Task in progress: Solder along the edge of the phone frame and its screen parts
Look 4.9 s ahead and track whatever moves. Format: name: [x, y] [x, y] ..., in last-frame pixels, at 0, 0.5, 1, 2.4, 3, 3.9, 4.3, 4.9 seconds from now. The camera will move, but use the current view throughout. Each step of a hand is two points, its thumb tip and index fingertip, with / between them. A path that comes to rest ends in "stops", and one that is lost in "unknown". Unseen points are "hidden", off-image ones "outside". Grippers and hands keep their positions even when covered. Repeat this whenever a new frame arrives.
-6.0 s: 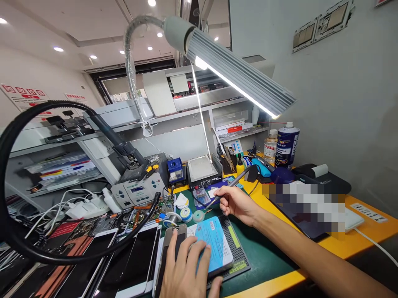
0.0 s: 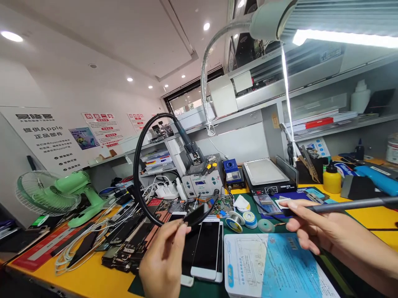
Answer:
soldering iron with gray handle: [314, 210] [317, 210] [325, 209] [316, 209] [315, 207] [316, 209] [316, 209] [319, 207]
black phone screen assembly with metal backing: [194, 216] [276, 248] [278, 244] [201, 205] [200, 205] [189, 214] [192, 215] [196, 211]
right hand: [283, 204]/[277, 209] [282, 216]/[278, 208] [284, 214]/[279, 199] [290, 208]/[287, 208] [282, 205]/[280, 206] [284, 206]/[280, 206] [284, 207]/[281, 208] [288, 200]/[293, 212]

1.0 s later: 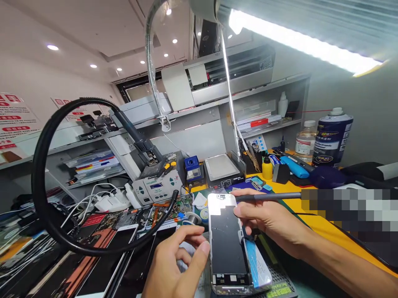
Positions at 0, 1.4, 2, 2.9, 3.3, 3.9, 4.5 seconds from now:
black phone screen assembly with metal backing: [226, 240] [145, 219] [144, 219] [140, 226] [144, 227] [148, 222] [148, 222]
left hand: [208, 243]/[206, 235] [154, 216]/[158, 227] [155, 217]/[159, 229] [138, 222]/[141, 224] [142, 221]/[146, 223] [169, 253]/[167, 248] [209, 237]/[217, 239]
right hand: [231, 210]/[229, 194] [238, 201]/[236, 200] [231, 200]/[231, 199] [233, 199]/[231, 200] [233, 200]/[231, 202] [236, 193]/[240, 204] [240, 189]/[245, 199]

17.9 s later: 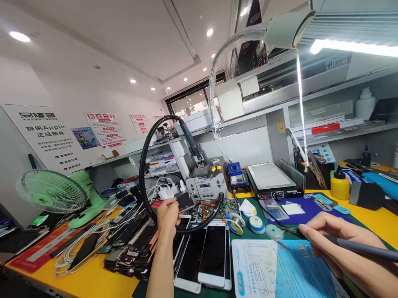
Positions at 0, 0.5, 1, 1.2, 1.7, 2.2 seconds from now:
soldering iron with gray handle: [339, 243] [339, 241] [343, 241] [344, 234] [340, 231] [346, 227]
black phone screen assembly with metal backing: [181, 203] [175, 207] [172, 213] [176, 212] [187, 208] [187, 208]
left hand: [180, 197]/[178, 199] [185, 195]/[183, 198] [186, 195]/[185, 198] [187, 195]/[185, 198] [213, 212]/[210, 208] [242, 235]/[238, 233]
right hand: [296, 228]/[314, 248] [302, 221]/[315, 245] [296, 223]/[312, 242] [296, 219]/[312, 239] [294, 217]/[313, 236] [299, 209]/[316, 231]

